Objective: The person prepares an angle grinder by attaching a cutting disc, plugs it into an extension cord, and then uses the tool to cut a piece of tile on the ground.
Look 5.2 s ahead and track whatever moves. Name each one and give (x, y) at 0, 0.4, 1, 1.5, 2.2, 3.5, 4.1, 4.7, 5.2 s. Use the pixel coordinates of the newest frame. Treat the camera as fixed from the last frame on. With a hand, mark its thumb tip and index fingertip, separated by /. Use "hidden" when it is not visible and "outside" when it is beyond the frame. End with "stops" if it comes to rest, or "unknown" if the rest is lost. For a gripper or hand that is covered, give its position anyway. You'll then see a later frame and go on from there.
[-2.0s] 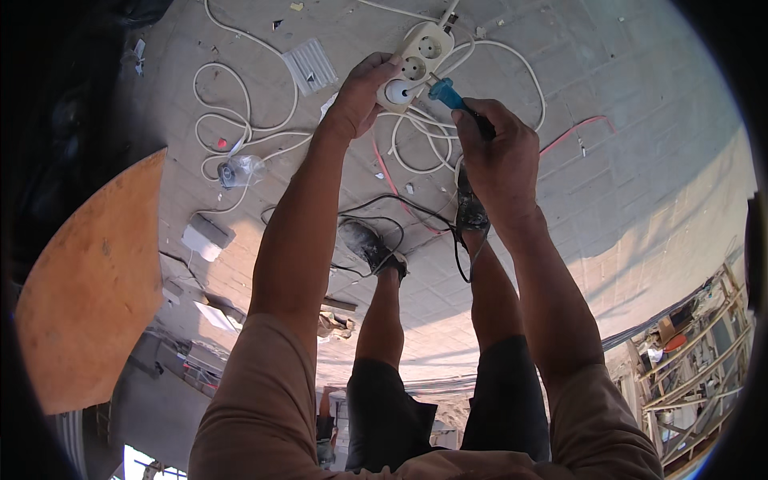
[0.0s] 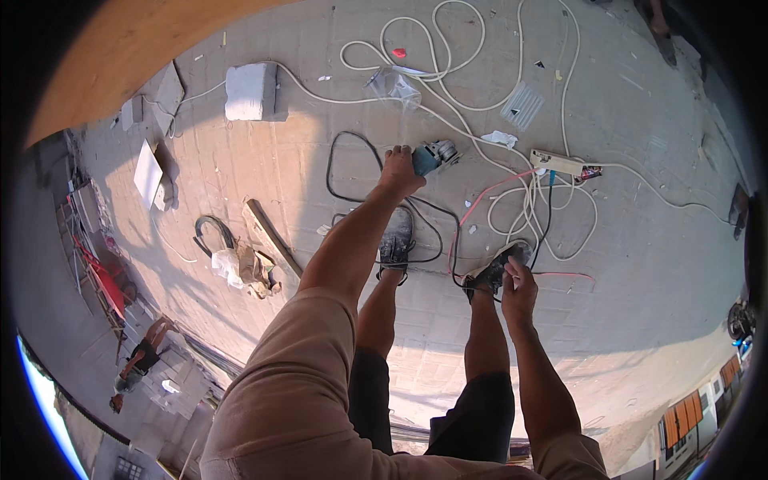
teal angle grinder with green disc: (430, 157) (307, 240) (196, 322) (293, 163) (93, 99) (155, 91) (157, 95) (157, 95) hidden
left hand: (421, 182)/(410, 155) (375, 270)/(347, 201) (266, 420)/(269, 422) (251, 414)/(265, 407) (188, 370)/(195, 372) (145, 270)/(151, 263) (139, 262)/(145, 255) unknown
right hand: (505, 273)/(512, 258) (376, 320)/(415, 244) (451, 398)/(595, 246) (380, 216)/(433, 178) (110, 99)/(128, 67) (170, 97)/(171, 77) (184, 92)/(187, 75) (103, 96)/(111, 79) (75, 172)/(78, 156)

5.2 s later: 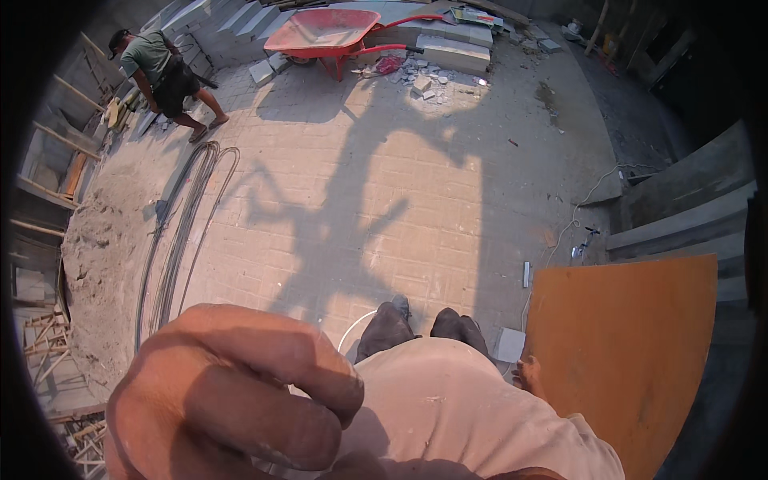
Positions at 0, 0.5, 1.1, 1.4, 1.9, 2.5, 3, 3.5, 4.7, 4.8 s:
long narrow white tile strip: hidden hidden hidden hidden (482, 15) (482, 15) (482, 15) (482, 15) outside outside
left hand: (358, 453)/(359, 471) outside (393, 117)/(392, 119) (392, 155)/(385, 157) (453, 32)/(452, 34) (488, 44)/(487, 46) (494, 13)/(493, 15) (519, 20)/(517, 25) (561, 35)/(565, 41) (560, 35)/(563, 41)
right hand: (519, 364)/(529, 358) (523, 249)/(529, 245) (532, 158)/(536, 158) (561, 166)/(563, 170) (554, 113)/(557, 118) (578, 84)/(577, 86) (559, 38)/(560, 42) (521, 19)/(520, 20) (511, 2)/(510, 3) outside

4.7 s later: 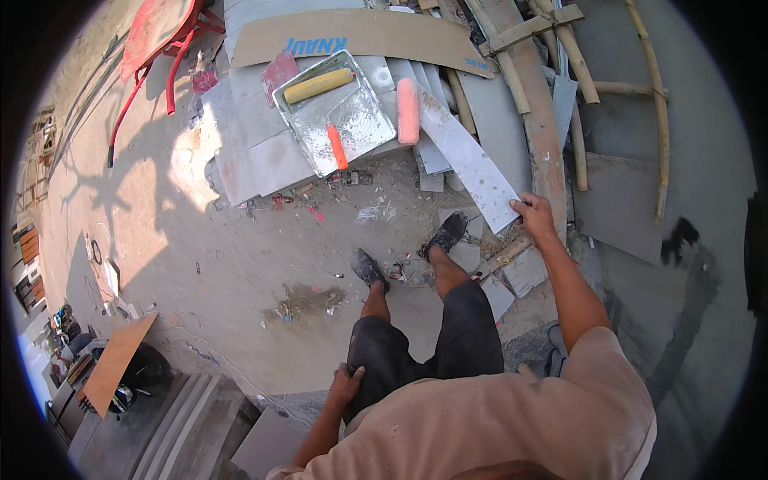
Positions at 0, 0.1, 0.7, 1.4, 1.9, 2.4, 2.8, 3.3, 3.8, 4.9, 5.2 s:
long narrow white tile strip: (466, 158) (470, 180) (419, 348) (368, 369) (166, 240) (115, 278) (107, 292) (135, 303) (112, 250) (121, 213) (102, 241)
left hand: (363, 369)/(351, 370) (356, 364)/(348, 366) (313, 354)/(315, 353) (352, 310)/(333, 264) (113, 252)/(118, 229) (82, 286)/(87, 265) (90, 309)/(96, 294) (137, 307)/(140, 294) (146, 329)/(150, 328) (122, 328)/(127, 326) (109, 317)/(114, 315)
right hand: (510, 203)/(509, 202) (521, 221)/(519, 220) (482, 345)/(477, 339) (419, 381)/(440, 354) (206, 316)/(203, 259) (204, 291)/(190, 276) (166, 251)/(190, 249) (130, 273)/(144, 259) (100, 229)/(112, 220) (117, 204)/(121, 199) (95, 229)/(98, 224)

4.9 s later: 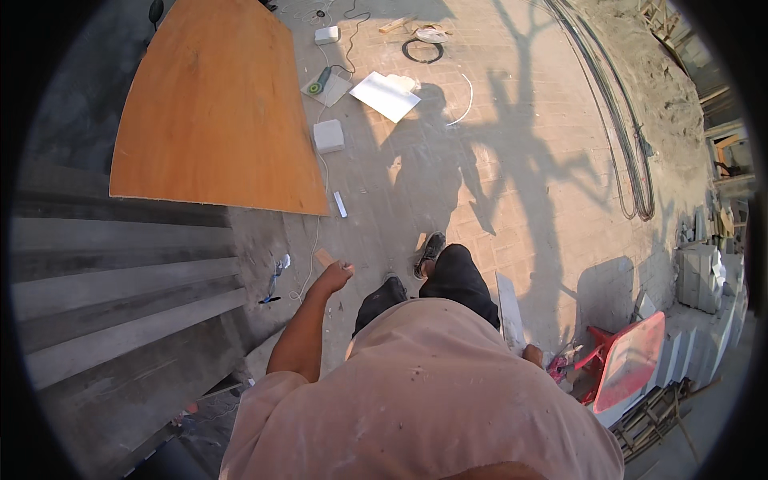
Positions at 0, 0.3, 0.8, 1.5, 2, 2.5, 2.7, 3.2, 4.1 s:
long narrow white tile strip: (511, 318) (498, 257) (479, 116) (457, 96) (447, 107) (442, 97) (439, 89) (431, 87) (407, 100)
left hand: (353, 274)/(351, 269) (381, 256)/(380, 255) (360, 150)/(353, 154) (381, 100)/(381, 101) (370, 75)/(363, 82) (350, 80)/(350, 88) (344, 95)/(347, 104) (365, 113)/(367, 121) (396, 88)/(387, 81)
right hand: (526, 351)/(525, 352) (524, 273)/(526, 282) (505, 137)/(505, 150) (461, 113)/(455, 117) (452, 115)/(447, 122) (451, 109)/(445, 113) (449, 105)/(446, 110) (446, 103)/(446, 107) (422, 124)/(422, 128)

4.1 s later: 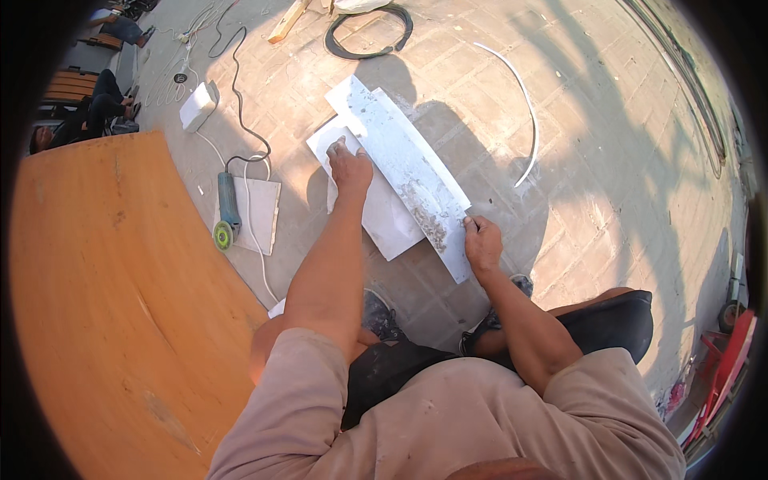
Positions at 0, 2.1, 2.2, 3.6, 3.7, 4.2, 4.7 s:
left hand: (365, 150)/(337, 142) (394, 176)/(362, 132) stops

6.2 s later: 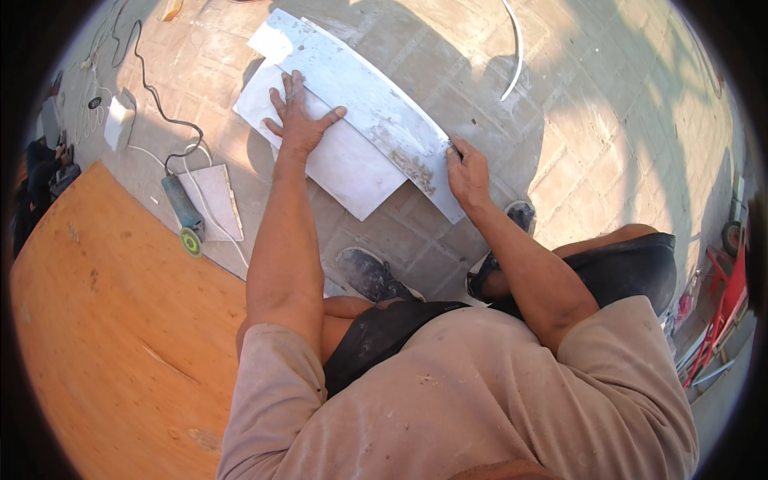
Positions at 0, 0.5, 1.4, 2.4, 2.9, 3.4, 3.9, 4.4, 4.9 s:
teal angle grinder with green disc: (185, 212) (185, 212) (185, 212) (185, 212) (185, 212) (185, 212) (186, 204) (192, 202) (195, 271)
long narrow white tile strip: (366, 104) (366, 105) (365, 105) (365, 105) (365, 105) (328, 109) stops
right hand: (452, 150)/(447, 134) (451, 149)/(449, 134) (452, 149)/(449, 135) (451, 148)/(448, 134) (453, 148)/(447, 132) (495, 110)/(503, 100) (512, 97)/(514, 77) (419, 108)/(409, 89) (261, 264)/(211, 194)

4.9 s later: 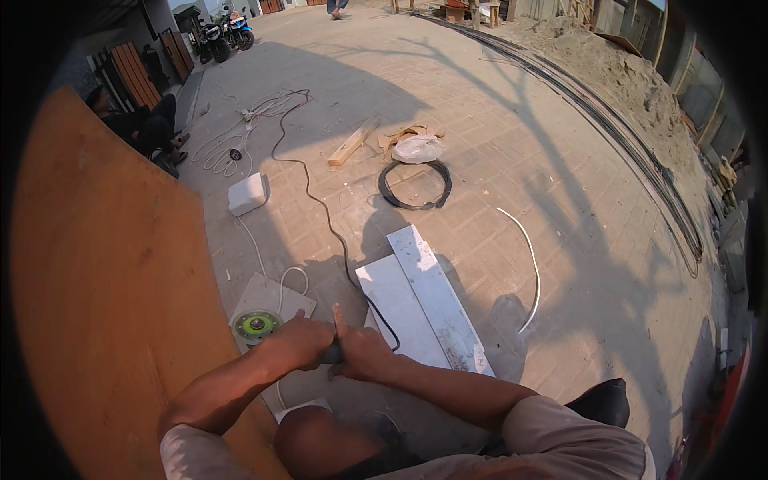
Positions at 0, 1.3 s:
teal angle grinder with green disc: (294, 340) (488, 344)
left hand: (308, 354)/(320, 338) (460, 378)/(471, 361)
right hand: (337, 373)/(341, 306) (484, 326)/(470, 334)

